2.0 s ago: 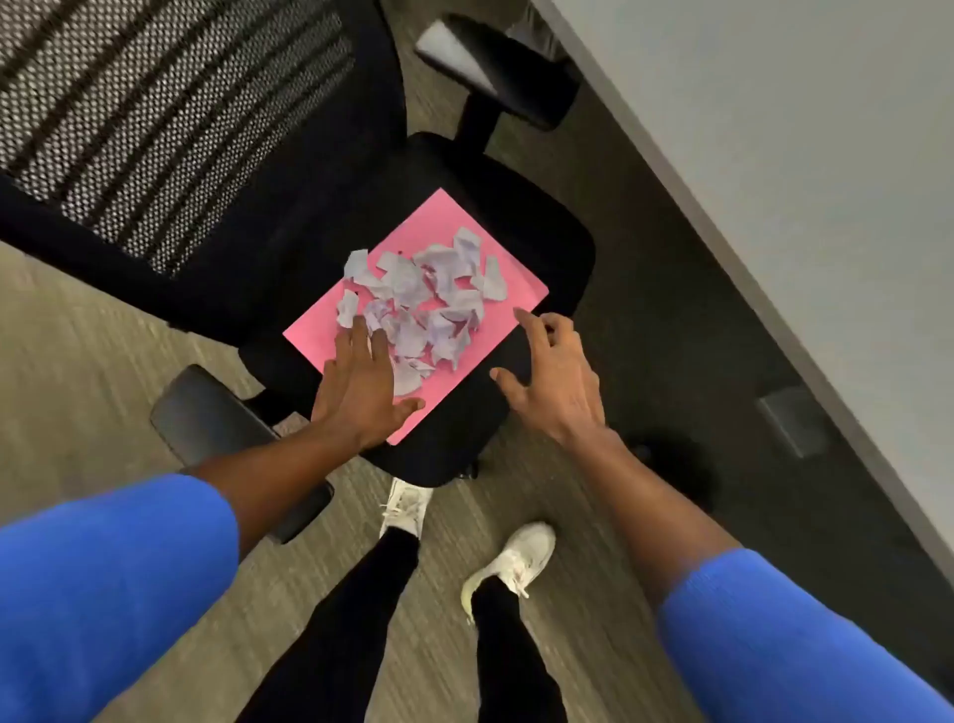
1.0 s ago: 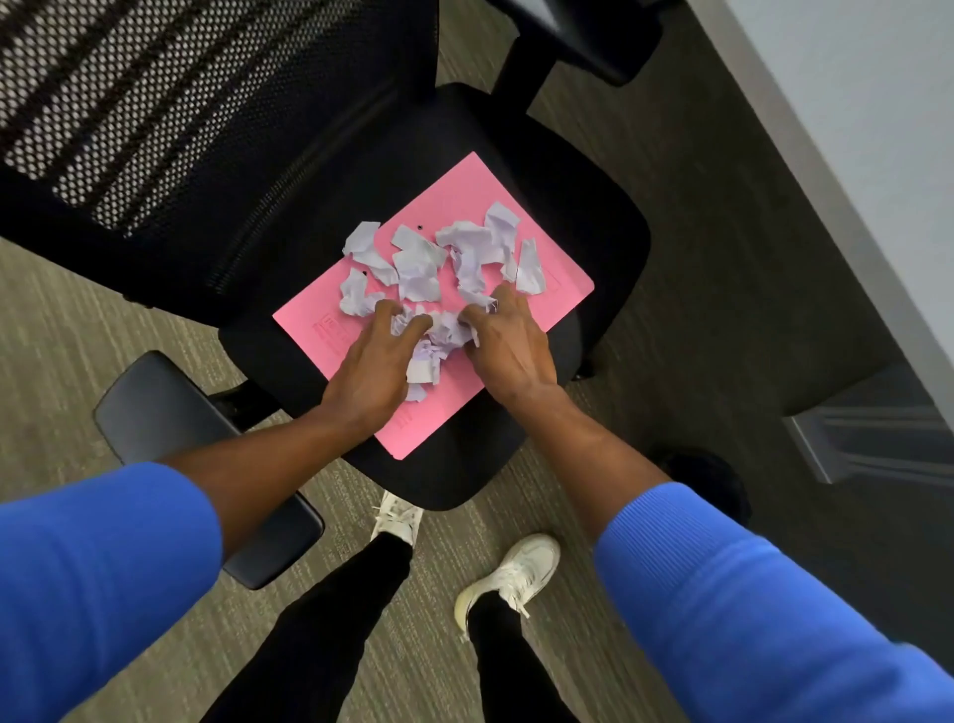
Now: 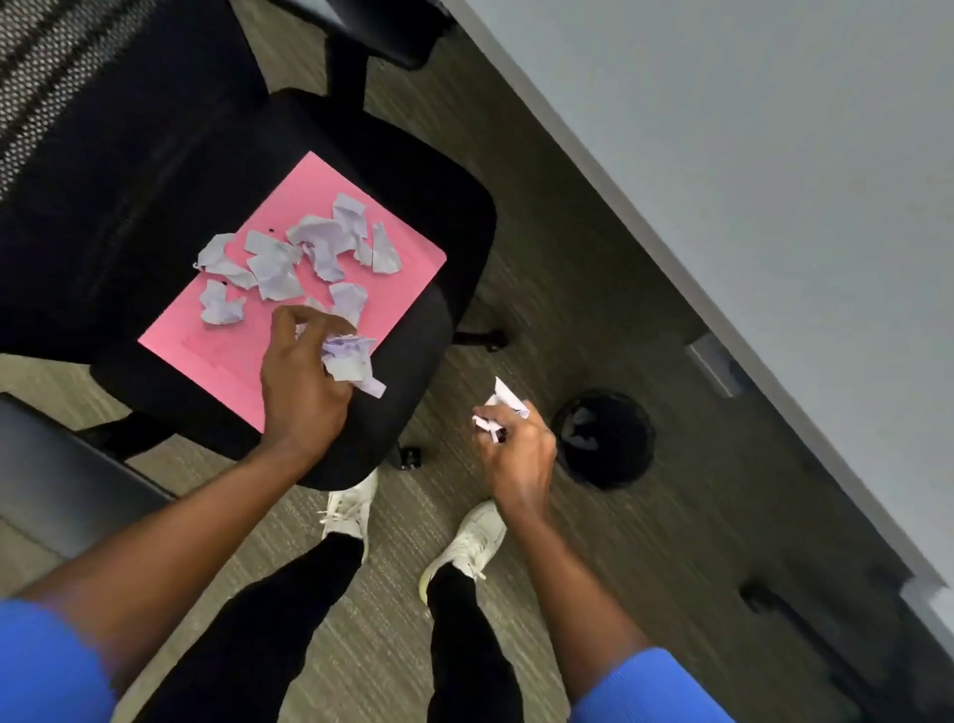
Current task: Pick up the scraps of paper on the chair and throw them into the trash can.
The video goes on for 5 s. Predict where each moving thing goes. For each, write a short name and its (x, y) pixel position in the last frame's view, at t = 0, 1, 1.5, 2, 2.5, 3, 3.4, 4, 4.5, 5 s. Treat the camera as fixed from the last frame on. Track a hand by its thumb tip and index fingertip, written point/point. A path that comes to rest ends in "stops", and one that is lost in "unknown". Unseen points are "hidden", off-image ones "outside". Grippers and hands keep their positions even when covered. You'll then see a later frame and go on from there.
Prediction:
bunch of white paper scraps: (347, 359) (608, 440) (598, 434) (581, 432) (581, 432) hidden hidden hidden hidden hidden
bunch of white paper scraps: (499, 411) (640, 454) (625, 457) hidden hidden hidden hidden hidden hidden hidden
bunch of white paper scraps: (271, 270) (271, 270) (271, 270) (271, 270) (271, 270) (271, 270) (271, 270) (291, 293) (350, 321) (533, 388)
bunch of white paper scraps: (379, 253) (379, 253) (379, 253) (379, 253) (379, 253) (379, 253) (379, 253) (359, 305) (433, 326) (581, 421)
left hand: (329, 379)/(343, 333) (610, 431)/(621, 419) (607, 454)/(587, 404) (590, 437)/(584, 434) (450, 419)/(453, 419) (304, 302)/(200, 243) (319, 312)/(245, 244) (284, 307)/(284, 300) (339, 343)/(348, 338) (521, 402)/(525, 403)
right hand: (480, 432)/(475, 411) (617, 464)/(616, 458) (613, 452)/(609, 450) (629, 470)/(624, 463) (507, 426)/(508, 405) (326, 307)/(330, 214) (332, 299)/(305, 228) (336, 290)/(336, 283) (423, 311)/(419, 299) (589, 407)/(587, 404)

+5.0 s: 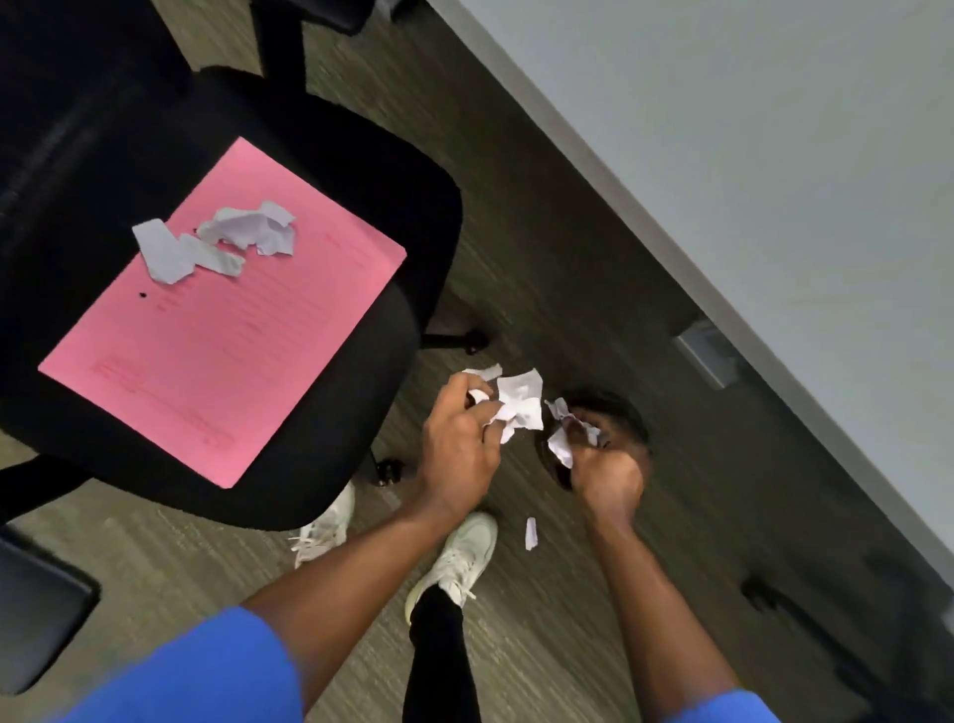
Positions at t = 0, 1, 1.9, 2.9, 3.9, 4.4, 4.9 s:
bunch of white paper scraps: (511, 400) (595, 446) hidden hidden hidden hidden hidden
bunch of white paper scraps: (179, 253) (179, 253) (179, 253) (192, 259) (250, 297) (292, 322) (303, 328)
bunch of white paper scraps: (252, 228) (252, 228) (252, 228) (251, 252) (351, 307) (336, 294) (349, 314)
left hand: (498, 417)/(503, 417) (593, 451)/(580, 420) (422, 380)/(417, 389) (211, 273)/(202, 259) (254, 304)/(239, 235) (280, 331)/(285, 278) (285, 344)/(289, 315)
right hand: (576, 416)/(574, 413) (626, 451)/(621, 436) (484, 357)/(488, 327) (245, 258)/(230, 227) (350, 330)/(345, 315) (333, 323)/(327, 308) (354, 320)/(347, 309)

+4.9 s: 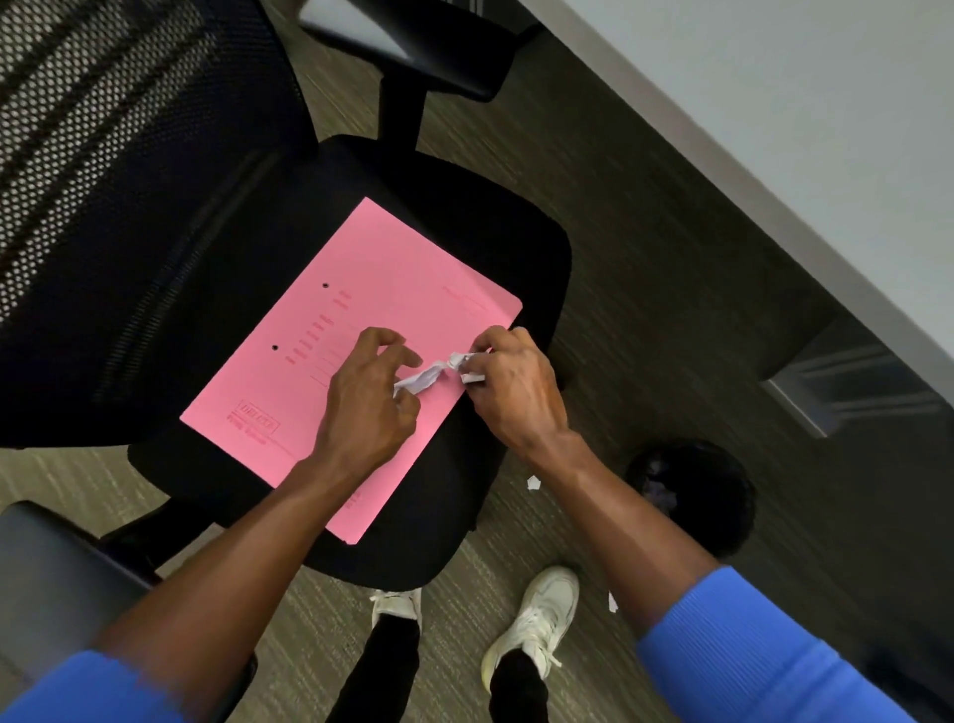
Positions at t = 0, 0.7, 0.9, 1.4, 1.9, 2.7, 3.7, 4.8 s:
bunch of white paper scraps: (422, 380) (652, 455) (684, 476) (703, 496) (683, 497) hidden hidden hidden
bunch of white paper scraps: (470, 367) (714, 504) (732, 512) (738, 512) (703, 513) hidden hidden hidden
small crumpled white paper scrap: (534, 483) (534, 483) (534, 483) (534, 483) (534, 483) (534, 483) (543, 485) (568, 528)
left hand: (407, 397)/(411, 368) (627, 471)/(618, 466) (674, 482)/(672, 473) (713, 505)/(693, 490) (682, 518)/(668, 523) (585, 563)/(570, 568) (539, 491)/(536, 490) (568, 527)/(565, 534)
right hand: (474, 373)/(466, 361) (692, 500)/(698, 498) (706, 516)/(715, 515) (717, 515)/(722, 515) (709, 544)/(713, 536) (650, 616)/(640, 606) (614, 586)/(615, 589) (629, 600)/(626, 601)

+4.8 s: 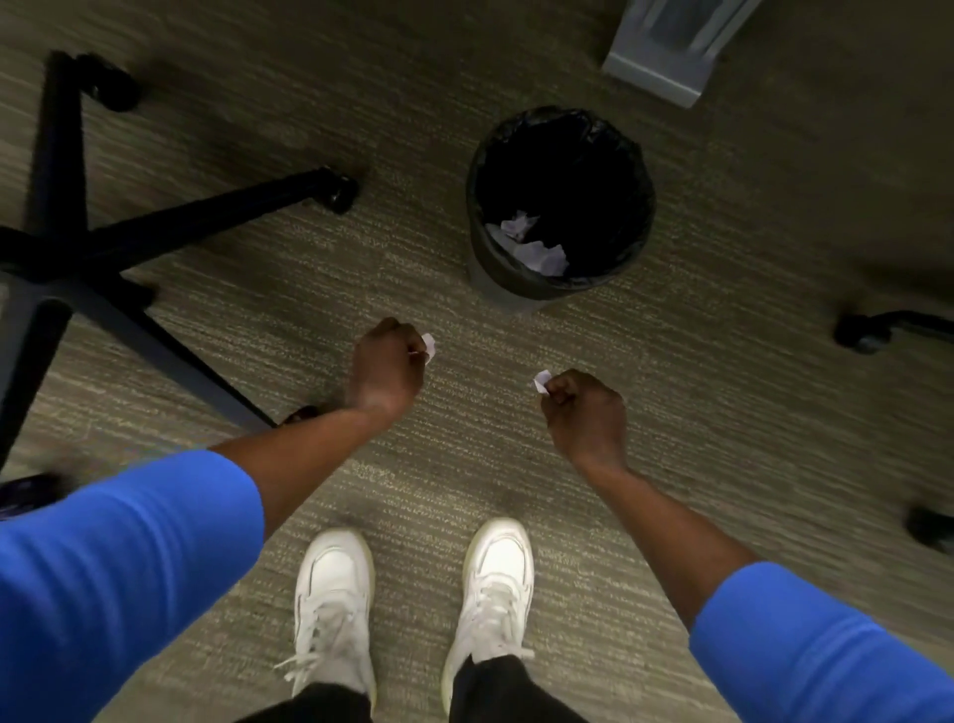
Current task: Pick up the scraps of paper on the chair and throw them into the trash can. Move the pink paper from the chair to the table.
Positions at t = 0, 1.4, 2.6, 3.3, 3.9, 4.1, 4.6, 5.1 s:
left hand: (424, 345)/(427, 357) (504, 274)/(493, 293) unknown
right hand: (548, 391)/(546, 394) (577, 252)/(576, 248) outside outside unknown

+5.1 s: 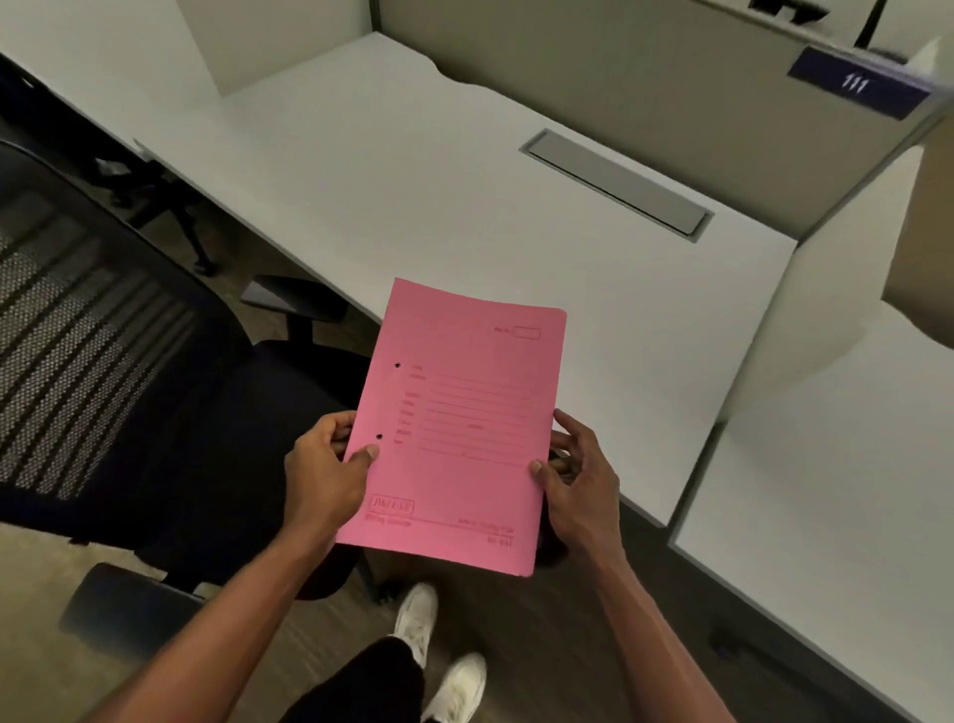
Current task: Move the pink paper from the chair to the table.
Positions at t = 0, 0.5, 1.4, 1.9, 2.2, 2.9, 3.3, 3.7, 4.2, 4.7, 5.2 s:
pink paper folder: (459, 426) (466, 364) (483, 223) (477, 172) (476, 157) (480, 136) (485, 136) (487, 129) stops
left hand: (374, 445)/(361, 416) (388, 366)/(379, 339) (425, 209)/(421, 195) (427, 155)/(427, 142) (427, 142)/(426, 130) (437, 118)/(434, 106) (444, 121)/(439, 114) (440, 113)/(438, 100) (448, 146)/(444, 153) (400, 244)/(395, 253) (377, 322)/(368, 331)
right hand: (533, 458)/(558, 414) (535, 384)/(563, 344) (533, 228)/(547, 192) (514, 190)/(533, 158) (507, 174)/(525, 144) (504, 155)/(517, 143) (512, 158)/(518, 152) (507, 151)/(516, 146) (502, 196)/(508, 179) (490, 264)/(497, 247) (484, 341)/(489, 329)

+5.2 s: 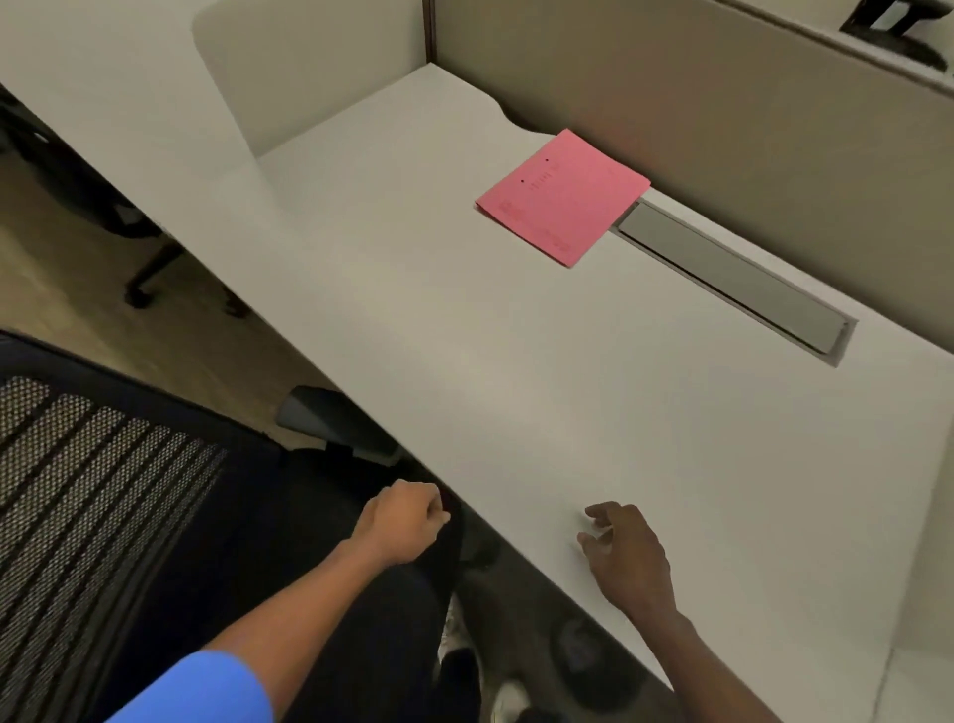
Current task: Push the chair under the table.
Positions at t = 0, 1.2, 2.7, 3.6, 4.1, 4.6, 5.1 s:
black mesh office chair: (238, 559) (238, 559) (277, 524) (337, 509) (328, 521) (319, 516) (341, 506)
left hand: (447, 508)/(436, 518) outside outside outside outside outside outside
right hand: (583, 534)/(588, 514) outside outside outside outside outside outside

